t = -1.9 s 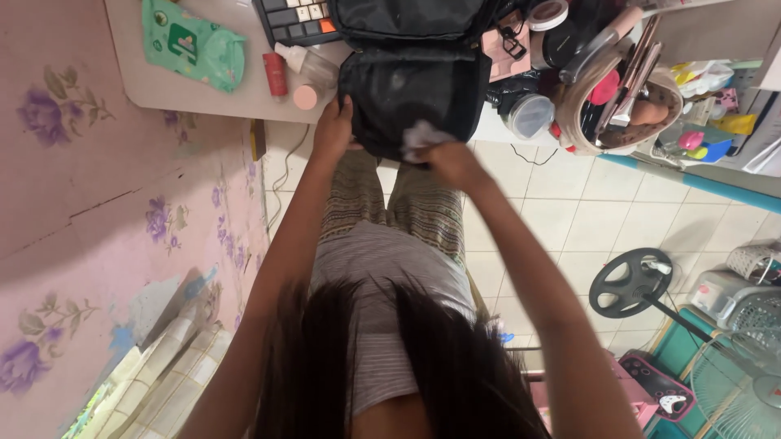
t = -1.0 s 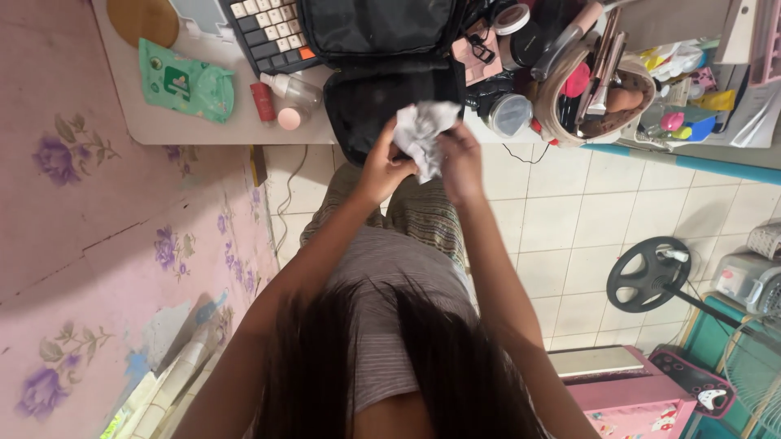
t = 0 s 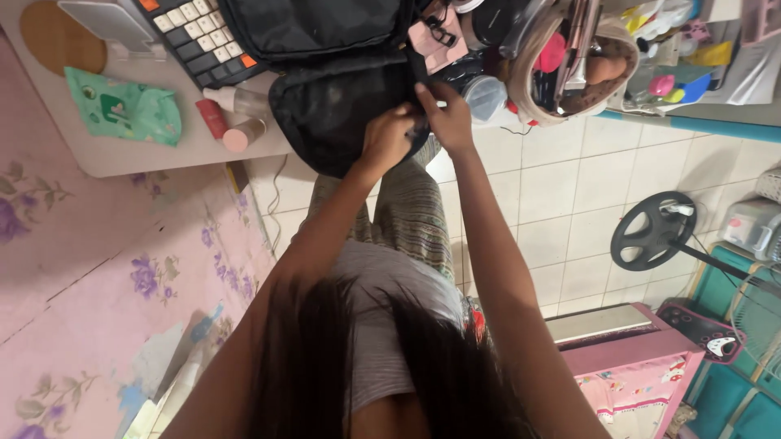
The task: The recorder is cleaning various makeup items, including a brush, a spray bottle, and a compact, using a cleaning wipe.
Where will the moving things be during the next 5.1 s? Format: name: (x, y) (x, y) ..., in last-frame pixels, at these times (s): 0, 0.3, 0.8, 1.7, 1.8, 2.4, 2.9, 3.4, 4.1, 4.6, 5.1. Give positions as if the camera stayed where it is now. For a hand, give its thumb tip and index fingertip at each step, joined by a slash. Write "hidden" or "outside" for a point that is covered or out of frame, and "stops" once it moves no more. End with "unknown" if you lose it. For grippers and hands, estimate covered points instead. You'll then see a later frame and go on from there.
stained white cleaning wipe: (411, 127) (408, 136) (404, 151) (402, 131) (407, 139) (442, 136) (444, 160) (405, 161) (455, 134) (437, 112) (324, 65)
left hand: (411, 132)/(422, 123) (383, 151)/(391, 148) (390, 153)/(408, 149) (392, 141)/(387, 109) (396, 148)/(392, 110) (408, 150)/(405, 124) (378, 135)/(388, 107) (416, 146)/(405, 119) (387, 157)/(392, 70) (370, 86)/(392, 65) (344, 114)/(352, 97)
right hand: (423, 91)/(424, 89) (421, 91)/(427, 84) (423, 117)/(431, 106) (444, 155)/(443, 132) (446, 157)/(442, 128) (466, 145)/(473, 127) (533, 182)/(515, 135) (483, 130)/(421, 115) (522, 164)/(525, 107) (506, 119)/(507, 72) (454, 121)/(449, 109)

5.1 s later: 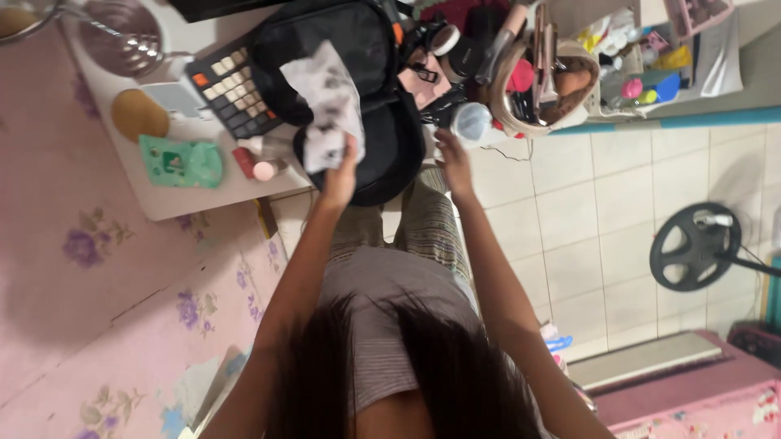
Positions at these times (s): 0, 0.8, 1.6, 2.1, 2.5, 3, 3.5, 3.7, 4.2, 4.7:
stained white cleaning wipe: (327, 106) (383, 126) (371, 176) (371, 155) (385, 160) (390, 147) (418, 177) (402, 172) (406, 118) (364, 128)
black zippered makeup bag: (354, 90) (340, 88) (338, 113) (345, 103) (329, 110) (329, 110) (329, 110) (329, 110) (328, 109) (343, 104)
left hand: (346, 143)/(353, 130) (395, 132)/(401, 126) (385, 192)/(376, 189) (337, 147)/(362, 144) (336, 143)/(384, 139) (341, 190)/(341, 152) (354, 193)/(364, 186) (364, 182)/(356, 164) (333, 190)/(305, 161) (336, 191)/(293, 154)
right hand: (446, 141)/(440, 132) (408, 140)/(413, 125) (421, 121)/(421, 106) (432, 124)/(436, 112) (460, 134)/(404, 153) (467, 157)/(469, 134) (492, 143)/(502, 165) (491, 139)/(419, 130) (408, 147)/(416, 114) (355, 146)/(351, 113)

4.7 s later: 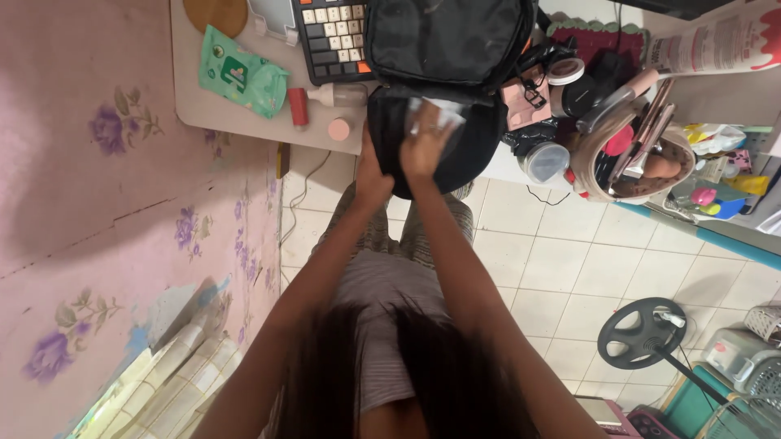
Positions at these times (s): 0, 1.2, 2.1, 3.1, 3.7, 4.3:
stained white cleaning wipe: (437, 117) (398, 114) (487, 148) (389, 110) (407, 173) (478, 168)
left hand: (387, 168)/(364, 115) (382, 160)/(369, 105) (377, 128)/(377, 109) (369, 123)/(378, 112) (375, 118)/(376, 107) (447, 170)/(433, 133)
right hand: (419, 130)/(432, 96) (394, 149)/(384, 114) (475, 180)/(476, 156) (380, 125)/(380, 98) (407, 203)/(403, 174) (471, 176)/(472, 175)

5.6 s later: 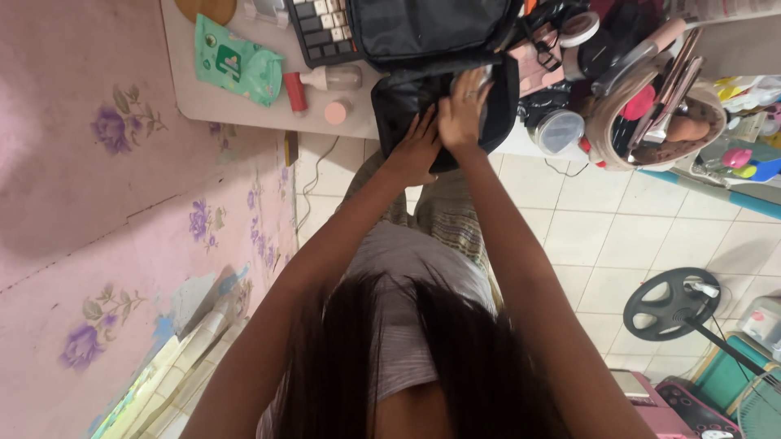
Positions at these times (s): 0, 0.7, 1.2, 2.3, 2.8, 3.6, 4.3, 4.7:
stained white cleaning wipe: (477, 80) (447, 99) (485, 123) (507, 165) (494, 169) (488, 101) (419, 169) (472, 140)
left hand: (433, 177)/(446, 123) (430, 171)/(451, 123) (438, 163)/(452, 114) (490, 144)/(505, 121) (482, 165)/(493, 142) (425, 162)/(447, 121) (421, 151)/(448, 120) (428, 161)/(451, 120)
right hand: (447, 94)/(474, 65) (434, 124)/(443, 80) (460, 138)/(481, 115) (526, 179)/(518, 134) (537, 171)/(502, 147) (484, 134)/(488, 116) (416, 178)/(416, 171) (476, 150)/(480, 149)

